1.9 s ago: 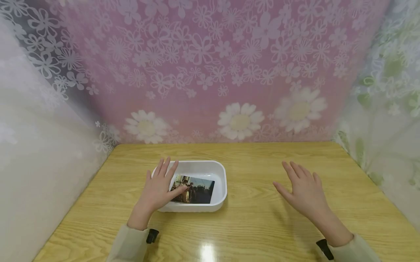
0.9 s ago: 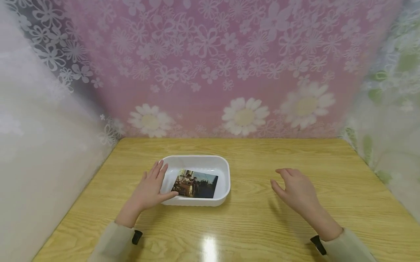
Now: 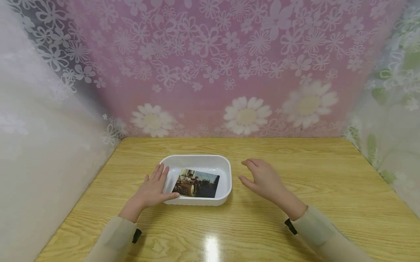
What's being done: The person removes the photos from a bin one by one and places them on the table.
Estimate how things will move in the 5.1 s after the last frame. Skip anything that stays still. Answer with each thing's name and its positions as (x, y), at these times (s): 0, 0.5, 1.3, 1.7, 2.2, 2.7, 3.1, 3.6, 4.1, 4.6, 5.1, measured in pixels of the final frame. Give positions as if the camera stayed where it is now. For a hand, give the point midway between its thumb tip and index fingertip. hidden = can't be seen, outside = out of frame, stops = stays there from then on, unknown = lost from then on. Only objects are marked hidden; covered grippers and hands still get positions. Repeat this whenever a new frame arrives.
photo of a harbor scene with blue sky: (196, 183) (196, 183) (196, 183) (196, 183) (194, 183) (194, 182) (193, 181) (194, 181) (194, 181) (193, 175) (213, 147)
right hand: (245, 170) (221, 167) (206, 174) (203, 179) (206, 183) (207, 183) (206, 181) (204, 173) (204, 168) (207, 160) (234, 145)

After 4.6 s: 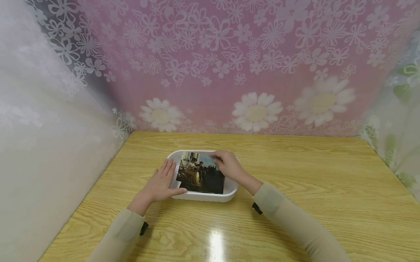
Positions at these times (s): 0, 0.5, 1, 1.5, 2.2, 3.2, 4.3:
photo of a harbor scene with blue sky: (201, 172) (222, 144) (257, 140) (262, 150) (260, 162) stops
right hand: (215, 157) (243, 142) (276, 146) (281, 157) (279, 168) (276, 168) (268, 158)

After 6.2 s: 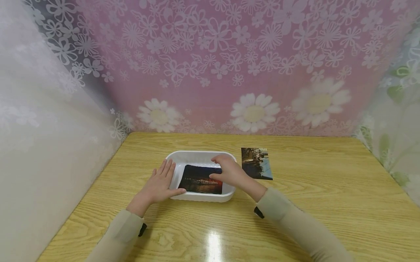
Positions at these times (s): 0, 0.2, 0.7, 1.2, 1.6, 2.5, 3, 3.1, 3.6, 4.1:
dark photo of a ship with red glow: (201, 180) (201, 180) (201, 180) (201, 179) (201, 179) (200, 178) (201, 177) (201, 175) (214, 158) (250, 150)
right hand: (215, 168) (213, 171) (211, 177) (213, 179) (213, 179) (215, 168) (217, 167) (219, 166) (237, 155) (272, 154)

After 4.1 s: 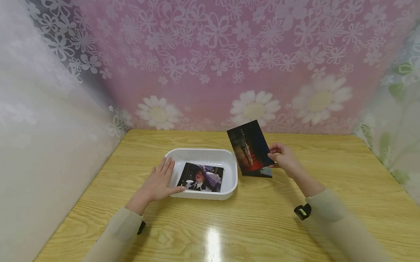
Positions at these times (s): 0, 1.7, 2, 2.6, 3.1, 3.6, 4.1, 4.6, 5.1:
dark photo of a ship with red glow: (250, 148) (295, 160) (295, 161) (294, 163) stops
right hand: (272, 152) (314, 167) (314, 170) (313, 172) (311, 166) (300, 158) (273, 158) (243, 160) (223, 166)

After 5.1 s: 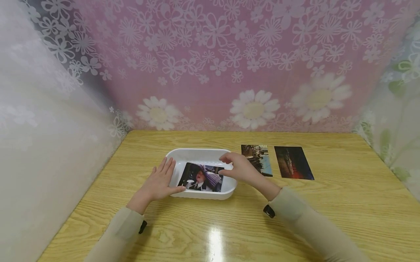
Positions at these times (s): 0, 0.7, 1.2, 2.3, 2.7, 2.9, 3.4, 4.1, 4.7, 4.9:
photo of a woman in a purple hat: (202, 178) (202, 178) (202, 178) (201, 177) (200, 174) (201, 174) (200, 175) (201, 176) (211, 156) (224, 149)
right hand: (223, 166) (212, 173) (212, 176) (215, 177) (214, 174) (214, 173) (213, 166) (215, 164) (234, 151) (248, 148)

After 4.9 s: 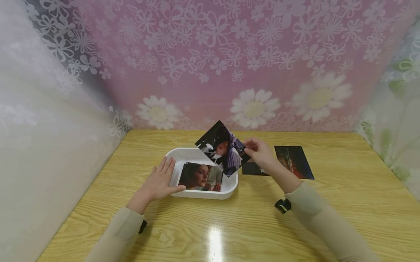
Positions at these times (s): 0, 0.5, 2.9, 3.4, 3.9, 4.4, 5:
photo of a woman in a purple hat: (224, 148) (266, 141) hidden hidden (329, 164) stops
right hand: (248, 148) (288, 149) unknown

